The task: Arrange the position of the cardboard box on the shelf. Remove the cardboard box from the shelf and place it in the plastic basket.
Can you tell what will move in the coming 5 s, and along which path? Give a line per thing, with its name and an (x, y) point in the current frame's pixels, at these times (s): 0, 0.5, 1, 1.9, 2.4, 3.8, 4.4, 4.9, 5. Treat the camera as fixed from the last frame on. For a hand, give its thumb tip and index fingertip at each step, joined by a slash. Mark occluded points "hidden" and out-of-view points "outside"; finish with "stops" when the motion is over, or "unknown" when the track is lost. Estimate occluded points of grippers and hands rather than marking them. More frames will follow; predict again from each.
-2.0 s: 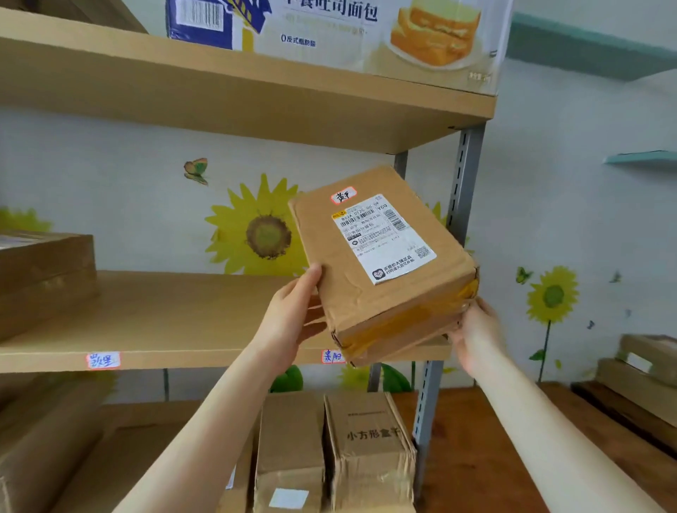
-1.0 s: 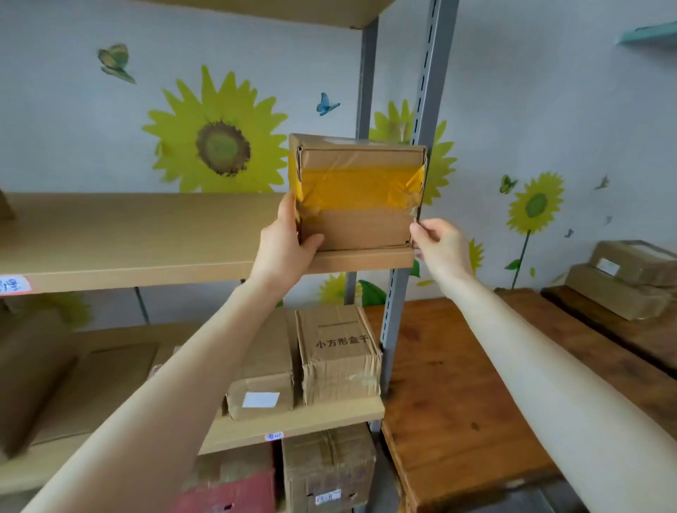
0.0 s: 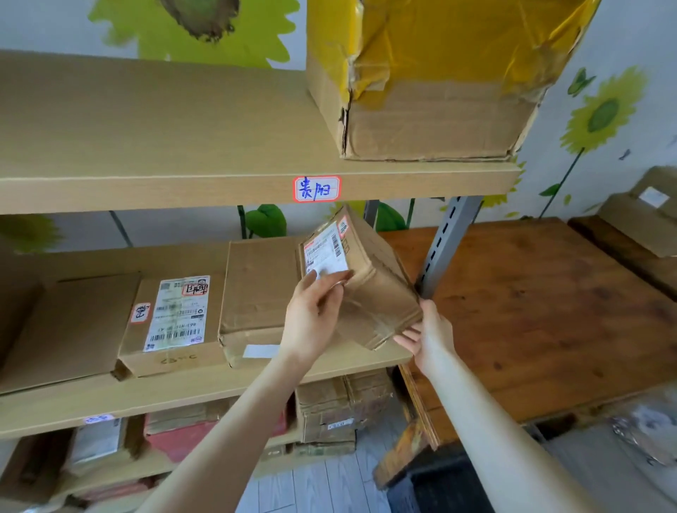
small cardboard box printed with black Chinese characters: (358, 277) (386, 279) (385, 291) (385, 297) stops
oblong cardboard box with blue-cornered label: (260, 298) (260, 298) (260, 298) (265, 297) (243, 295) outside outside outside outside
left hand: (337, 289)/(343, 271) (362, 290)/(341, 297) (368, 330)/(349, 307) (224, 315)/(231, 303) (197, 314)/(204, 307) outside outside outside outside
right hand: (414, 302)/(407, 307) (411, 330)/(404, 320) (426, 337)/(416, 333) (313, 311)/(310, 314) (280, 307)/(274, 308) outside outside outside outside

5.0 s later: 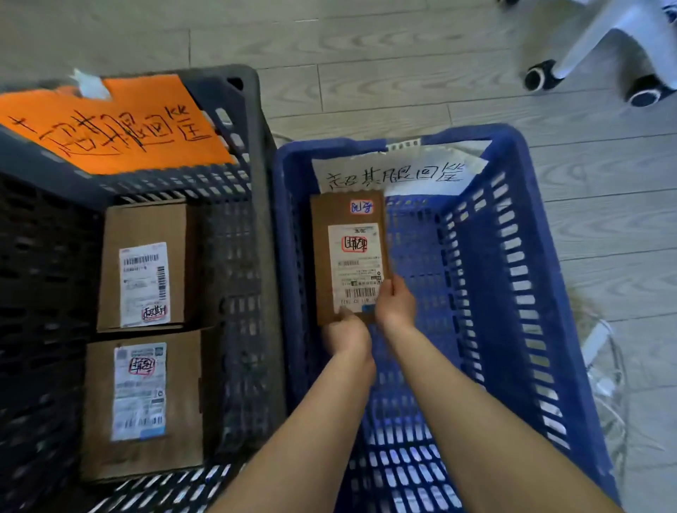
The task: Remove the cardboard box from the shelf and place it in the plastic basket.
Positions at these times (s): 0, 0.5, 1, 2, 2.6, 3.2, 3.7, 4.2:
left hand: (342, 307)/(347, 319) (106, 344)/(209, 377) unknown
right hand: (386, 280)/(380, 277) (373, 208)/(347, 257) unknown

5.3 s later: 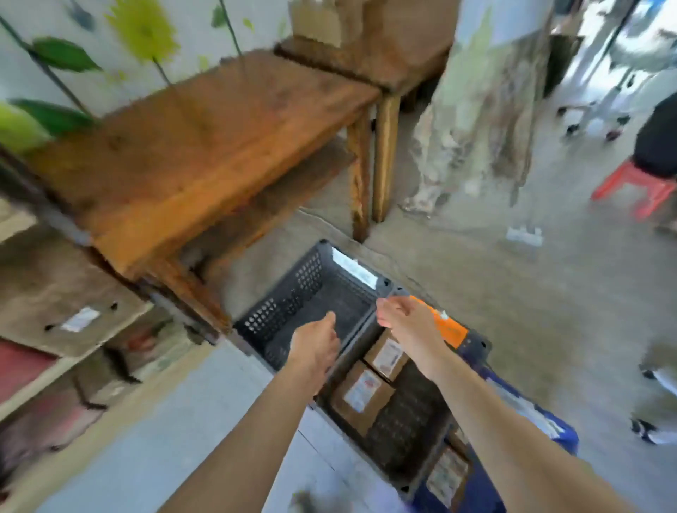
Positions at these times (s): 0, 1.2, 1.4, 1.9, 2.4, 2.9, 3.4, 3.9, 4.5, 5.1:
flat cardboard mailer box: outside outside outside outside outside (97, 388) (361, 371) (391, 347) stops
left hand: (330, 312)/(334, 326) outside outside outside outside (50, 415)/(65, 379) (336, 366)/(335, 374) (369, 355)/(366, 360) (344, 327)/(346, 335) outside
right hand: (373, 302)/(377, 328) outside outside outside outside (144, 403)/(162, 382) (379, 397)/(386, 399) (396, 365)/(401, 364) (376, 327)/(383, 326) outside

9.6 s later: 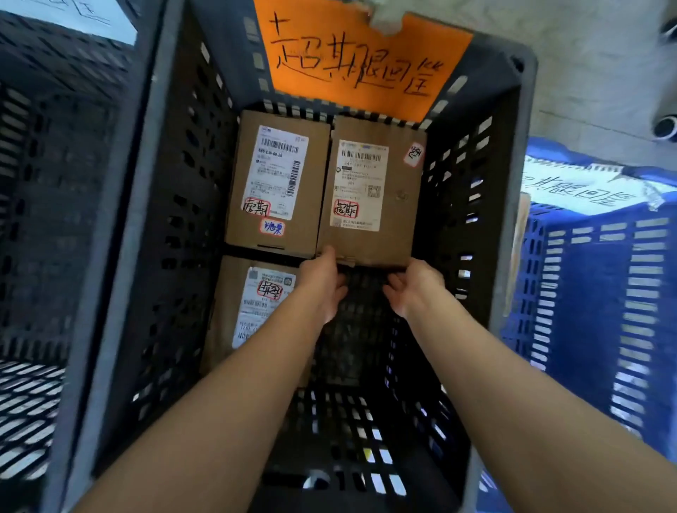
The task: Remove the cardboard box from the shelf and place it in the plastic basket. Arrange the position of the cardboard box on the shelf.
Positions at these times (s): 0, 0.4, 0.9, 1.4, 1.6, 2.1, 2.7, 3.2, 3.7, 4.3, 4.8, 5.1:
taped cardboard box with dark spot: (372, 193) (339, 90) hidden hidden hidden hidden hidden hidden hidden hidden hidden hidden
right hand: (406, 262)/(398, 262) (290, 181)/(261, 186) unknown

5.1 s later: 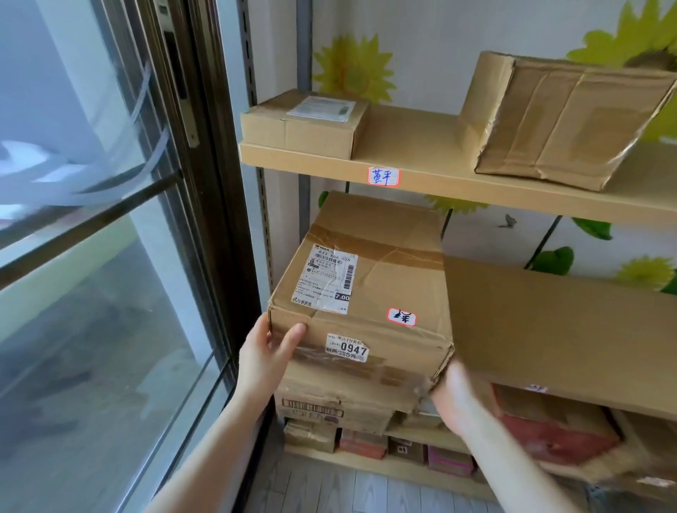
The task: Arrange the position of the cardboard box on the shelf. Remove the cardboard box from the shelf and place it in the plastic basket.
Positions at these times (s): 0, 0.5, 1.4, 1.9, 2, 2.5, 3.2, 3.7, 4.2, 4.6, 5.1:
large cardboard box with 0947 sticker: (365, 296) (336, 261) (326, 333) stops
cardboard carton with purple print: (333, 404) (333, 404) (334, 383) (336, 384) (338, 390) (321, 398) (324, 407) (333, 412) (358, 412) (364, 410) (340, 421)
left hand: (302, 324)/(293, 311) (277, 284)/(270, 285) (294, 396)/(281, 394) (289, 397)/(276, 402) (288, 412)/(277, 415) (279, 416)/(252, 417) (281, 425)/(288, 432) (282, 446)/(289, 433) (310, 464)/(306, 456) (297, 461)/(299, 487) (271, 456)/(253, 476)
right hand: (436, 339)/(413, 339) (399, 293)/(389, 292) (407, 420)/(401, 431) (391, 416)/(395, 424) (396, 430)/(397, 435) (386, 462)/(388, 474) (366, 429)/(347, 432) (351, 445)/(349, 435) (408, 457)/(394, 449) (418, 455)/(403, 444) outside/(387, 504)

